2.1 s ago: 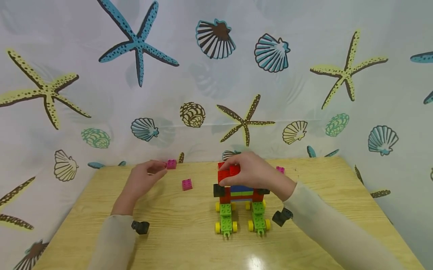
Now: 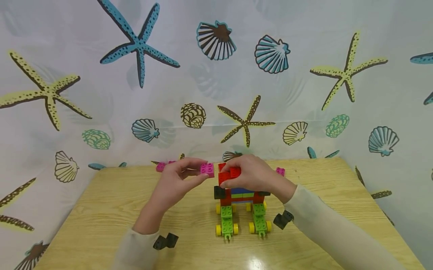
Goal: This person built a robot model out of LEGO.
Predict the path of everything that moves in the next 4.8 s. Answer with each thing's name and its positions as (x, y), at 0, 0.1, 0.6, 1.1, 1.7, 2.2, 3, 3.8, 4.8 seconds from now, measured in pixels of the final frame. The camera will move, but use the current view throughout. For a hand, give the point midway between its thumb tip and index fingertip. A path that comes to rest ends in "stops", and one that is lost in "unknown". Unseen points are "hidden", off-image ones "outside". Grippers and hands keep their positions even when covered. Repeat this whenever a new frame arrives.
pink square LEGO brick: (207, 170) (211, 170) (216, 172) (218, 173) (218, 175) (218, 176) stops
left hand: (197, 167) (200, 167) (205, 169) (207, 170) (208, 172) (207, 172) (205, 172) (169, 162) (157, 165)

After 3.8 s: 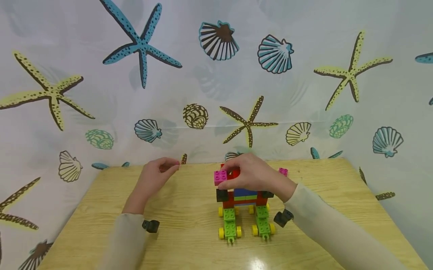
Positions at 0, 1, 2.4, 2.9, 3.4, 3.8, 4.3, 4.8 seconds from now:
pink square LEGO brick: hidden (164, 168) (204, 168) (214, 174) stops
left hand: (171, 162) (159, 165) (192, 165) (202, 171) stops

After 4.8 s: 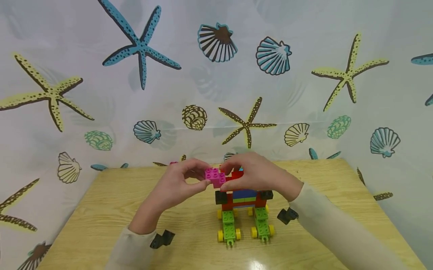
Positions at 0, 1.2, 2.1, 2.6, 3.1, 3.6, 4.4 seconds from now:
multicolored LEGO robot with wheels: (244, 203) (245, 204) (243, 205) (239, 206) (233, 207) (218, 211) (216, 214)
pink square LEGO brick: (212, 175) (213, 176) (209, 176) (206, 176) (200, 178) (180, 184) (178, 186)
left hand: (201, 172) (214, 174) (248, 177) (247, 181) (241, 180) (224, 183) (222, 186)
right hand: (210, 176) (231, 175) (245, 178) (246, 179) (262, 168) (265, 165) (263, 168)

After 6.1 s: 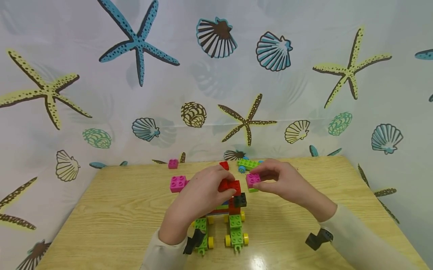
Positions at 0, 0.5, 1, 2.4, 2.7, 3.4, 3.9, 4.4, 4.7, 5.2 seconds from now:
multicolored LEGO robot with wheels: (216, 211) (216, 212) (217, 212) (209, 212) (184, 212) (141, 214) stops
pink square LEGO brick: (178, 183) (178, 183) (178, 184) (169, 185) (138, 189) (82, 199) stops
pink square LEGO brick: (253, 180) (243, 180) (241, 182) (231, 183) (203, 181) (154, 180) stops
left hand: (222, 183) (222, 184) (221, 184) (212, 185) (187, 183) (145, 183) (143, 184) (143, 185) (143, 185) (147, 183)
right hand: (237, 175) (228, 175) (225, 177) (221, 180) (213, 171) (170, 164) (162, 167) (166, 167) (169, 169) (173, 165)

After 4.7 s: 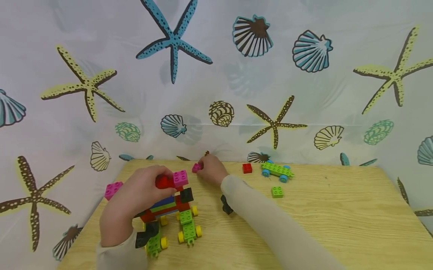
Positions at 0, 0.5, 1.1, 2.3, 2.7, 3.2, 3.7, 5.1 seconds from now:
multicolored LEGO robot with wheels: (165, 210) (166, 209) (196, 204) (240, 204) stops
pink square LEGO brick: (113, 191) (115, 188) (152, 179) (204, 176) (205, 175) (205, 175) (205, 175) (201, 173)
pink square LEGO brick: (180, 178) (181, 178) (213, 174) (263, 178) stops
pink square LEGO brick: (197, 168) (205, 164) (239, 159) (277, 173) stops
left hand: (169, 180) (172, 178) (203, 174) (247, 177) (247, 177) (247, 178) (247, 178) (239, 173)
right hand: (190, 166) (195, 162) (224, 155) (258, 167) (259, 168) (259, 168) (253, 168) (250, 172)

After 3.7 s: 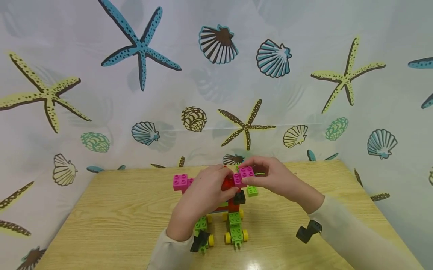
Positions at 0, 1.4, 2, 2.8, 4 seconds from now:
pink square LEGO brick: (190, 182) hidden (196, 184) (196, 184) (181, 182)
pink square LEGO brick: (181, 181) (176, 180) (187, 180) (186, 180) (171, 179)
pink square LEGO brick: (239, 180) (239, 179) (243, 180) (243, 180) (229, 180)
pink square LEGO brick: (247, 173) (247, 174) (252, 174) (252, 174) (237, 174)
left hand: (223, 181) (214, 177) (193, 179) (195, 181) (180, 179)
right hand: (227, 171) (225, 175) (230, 176) (228, 179) (238, 172)

